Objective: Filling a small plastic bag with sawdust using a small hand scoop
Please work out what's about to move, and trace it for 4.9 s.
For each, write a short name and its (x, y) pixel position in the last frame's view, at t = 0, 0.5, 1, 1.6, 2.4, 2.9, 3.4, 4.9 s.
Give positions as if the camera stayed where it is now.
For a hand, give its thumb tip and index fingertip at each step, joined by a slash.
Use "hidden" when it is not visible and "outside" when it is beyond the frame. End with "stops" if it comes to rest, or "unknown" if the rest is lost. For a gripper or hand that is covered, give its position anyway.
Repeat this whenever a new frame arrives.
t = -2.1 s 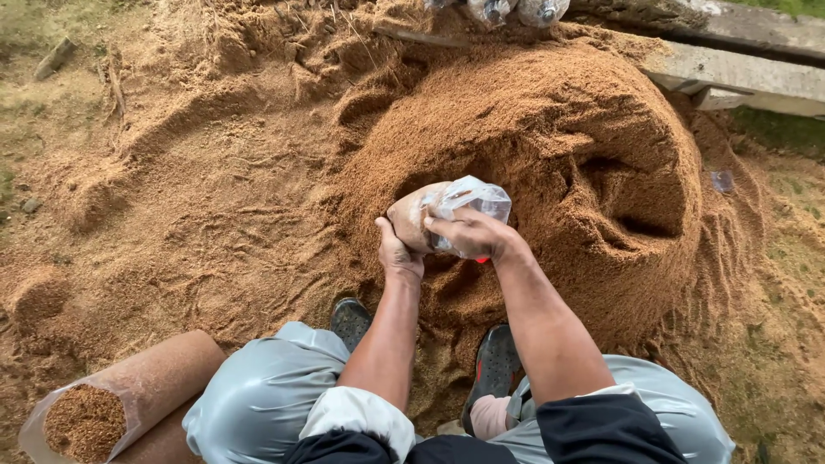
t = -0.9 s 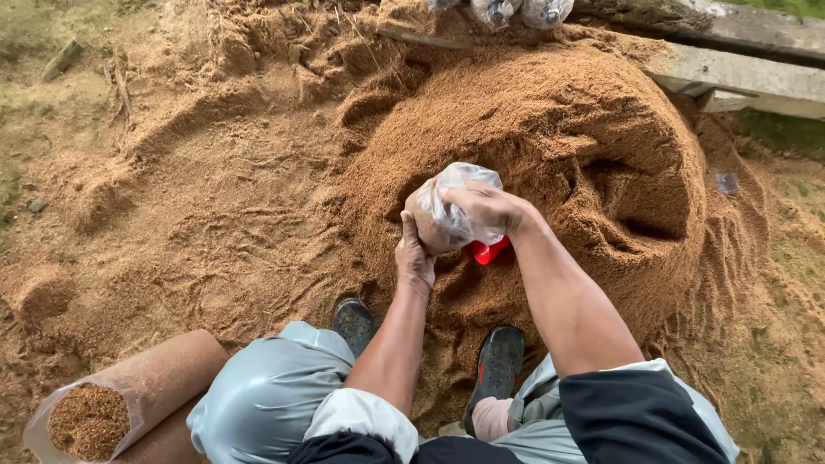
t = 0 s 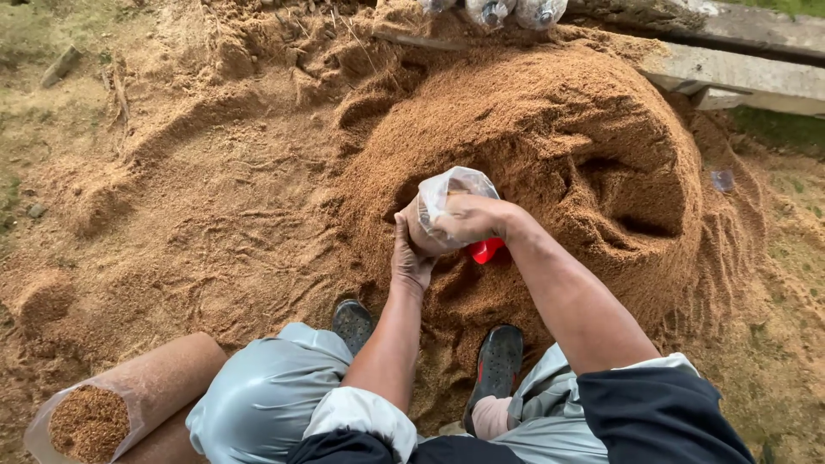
clear plastic bag of sawdust: (449, 210) (440, 205) (441, 214) (429, 212) stops
red plastic scoop: (485, 250) (485, 250) (485, 250) (485, 250) (479, 236) (471, 239) (470, 214) (491, 226)
left hand: (390, 210)/(421, 212) (392, 207)/(398, 212) (435, 211)/(412, 208) (404, 209)/(411, 214) (407, 225)/(406, 210) (409, 227)/(409, 209) (410, 225)/(410, 211) (438, 214)/(435, 220)
right hand: (442, 229)/(446, 232) (431, 231)/(435, 233) (430, 233)/(432, 218) (430, 242)/(430, 236) (474, 247)/(491, 227) (480, 221)/(482, 243) (486, 203)/(485, 218) (486, 232)/(514, 227)

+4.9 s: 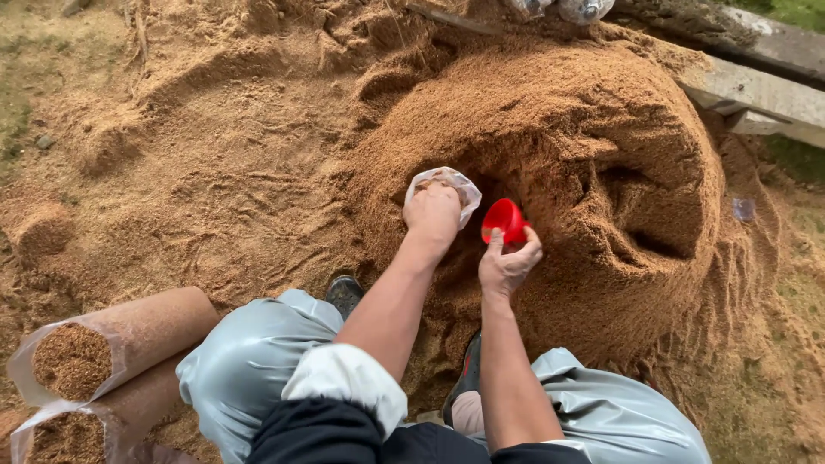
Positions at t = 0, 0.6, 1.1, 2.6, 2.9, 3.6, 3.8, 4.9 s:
red plastic scoop: (504, 223) (448, 269) (471, 239) (511, 207) (492, 229) stops
left hand: (450, 202)/(447, 208) (461, 200)/(458, 201) (431, 187)/(425, 187) (419, 209)/(401, 190) (423, 214)/(413, 225) (421, 200)/(423, 214) (419, 197)/(425, 209) (405, 202)/(411, 201)
right hand: (497, 228)/(526, 227) (466, 256)/(455, 277) (498, 227)/(475, 242) (490, 218)/(526, 212) (479, 224)/(510, 225) (444, 218)/(433, 217) (454, 214)/(443, 209) (430, 225)/(420, 225)

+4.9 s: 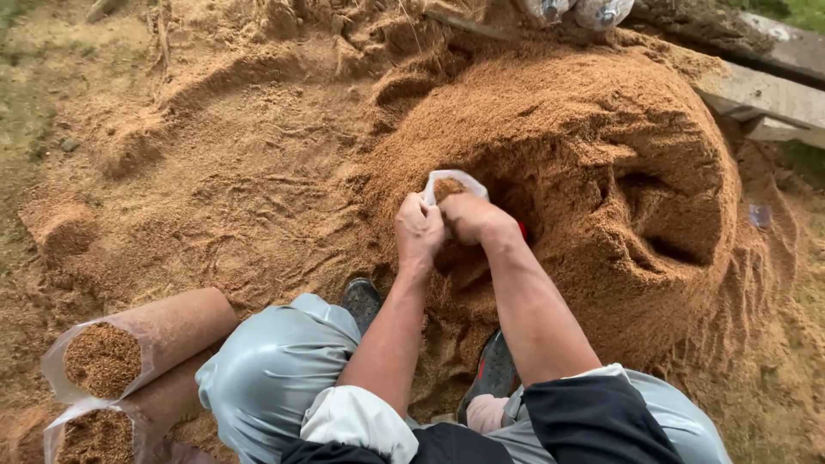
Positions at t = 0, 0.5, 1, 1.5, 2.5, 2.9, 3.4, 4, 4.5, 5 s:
clear plastic bag of sawdust: (454, 197) (452, 203) (448, 204) (452, 202) (464, 199) (466, 208) (467, 199) (476, 194) (474, 200) (465, 202)
red plastic scoop: (521, 229) (521, 229) (521, 229) (521, 229) (521, 229) (521, 229) (506, 231) (487, 264) (522, 273) (524, 251)
left hand: (426, 206)/(431, 205) (428, 207)/(427, 208) (431, 212)/(435, 206) (431, 202)/(427, 203) (440, 219)/(435, 225) (440, 208)/(438, 214) (490, 232)/(484, 219) (488, 199)/(478, 187) (463, 191)/(454, 186) (445, 216)/(446, 195)
right hand: (450, 229)/(439, 230) (452, 207)/(446, 206) (450, 211)/(437, 204) (446, 198)/(437, 204) (454, 206)/(449, 215) (451, 207)/(443, 207) (498, 242)/(520, 214) (501, 262)/(494, 278) (546, 267)/(525, 280) (539, 255)/(527, 264)

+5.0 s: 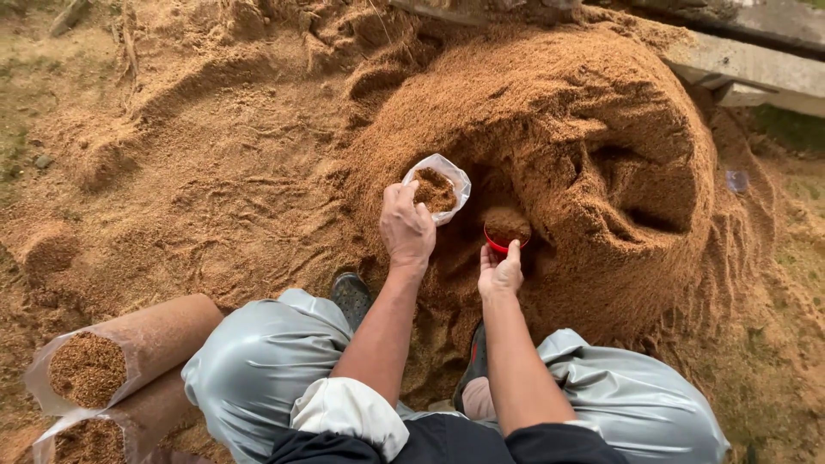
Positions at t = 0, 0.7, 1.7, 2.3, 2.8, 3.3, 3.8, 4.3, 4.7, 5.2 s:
red plastic scoop: (505, 235) (463, 182) (506, 232) stops
left hand: (417, 205)/(416, 184) (423, 207)/(419, 173) (406, 199)/(409, 200) (409, 198)/(410, 195) (402, 193)/(408, 193) (424, 199)/(405, 209) (412, 198)/(413, 203) (417, 206)/(409, 211) (417, 207)/(418, 213) (424, 207)/(421, 213)
right hand: (519, 237)/(510, 248) (441, 202)/(496, 176) (423, 218)/(417, 208) (415, 185)/(408, 190) (439, 215)/(437, 215) (438, 217)/(432, 214) (434, 231)/(439, 235) (431, 211)/(429, 216) (438, 219)/(433, 223) (442, 224)/(437, 222)

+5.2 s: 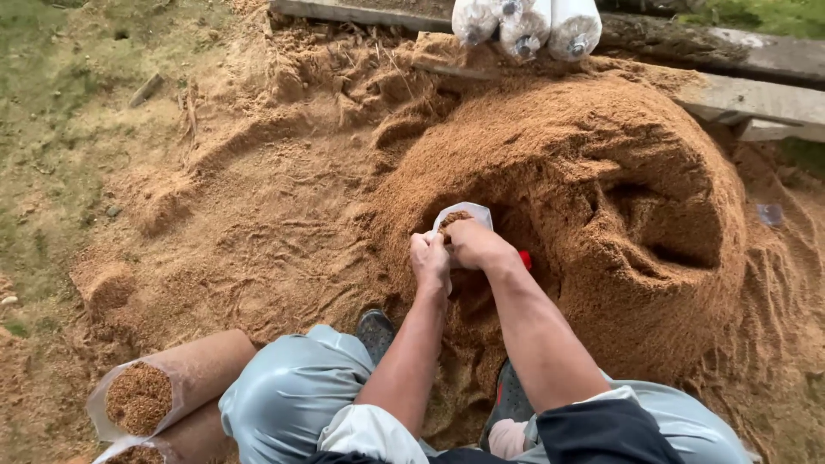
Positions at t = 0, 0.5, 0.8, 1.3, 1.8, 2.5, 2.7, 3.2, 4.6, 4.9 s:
red plastic scoop: (523, 260) (523, 260) (523, 260) (523, 260) (523, 260) (498, 280) (518, 263) (522, 243) (445, 246) (445, 246)
left hand: (440, 238)/(439, 245) (439, 238)/(438, 244) (442, 238)/(439, 244) (439, 241)/(438, 245) (494, 242)/(481, 240) (491, 222)/(473, 209) (462, 218)/(450, 209) (444, 241)/(436, 228) (441, 240)/(439, 248) (440, 242)/(435, 249)
right hand: (459, 255)/(455, 254) (458, 244)/(453, 244) (454, 226)/(449, 233) (458, 253)/(457, 243) (518, 250)/(527, 236) (517, 274)/(510, 290) (543, 263)/(531, 277) (532, 254)/(535, 259) (510, 233)/(506, 216) (455, 239)/(442, 245)

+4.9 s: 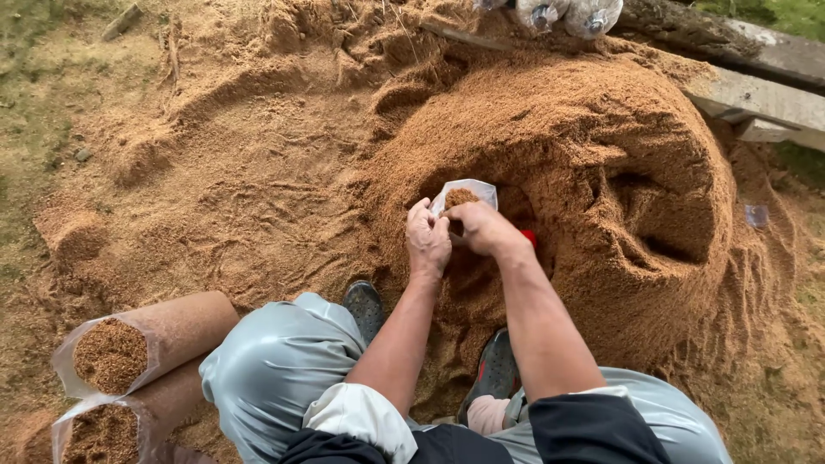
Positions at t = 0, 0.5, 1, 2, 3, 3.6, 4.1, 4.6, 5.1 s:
red plastic scoop: (527, 240) (527, 240) (527, 240) (527, 240) (527, 240) (527, 240) (527, 240) (527, 240) (506, 248)
left hand: (446, 223)/(440, 230) (443, 221)/(440, 227) (463, 225)/(449, 240) (450, 219)/(439, 227) (449, 214)/(450, 217) (452, 219)/(443, 224) (440, 210)/(440, 216) (440, 207)/(439, 216) (448, 208)/(437, 213)
right hand: (462, 221)/(447, 226) (449, 217)/(448, 226) (500, 227)/(478, 217) (469, 203)/(459, 204) (451, 230)/(449, 220) (464, 232)/(463, 219) (472, 231)/(463, 234) (503, 208)/(492, 202) (505, 252)/(526, 246)

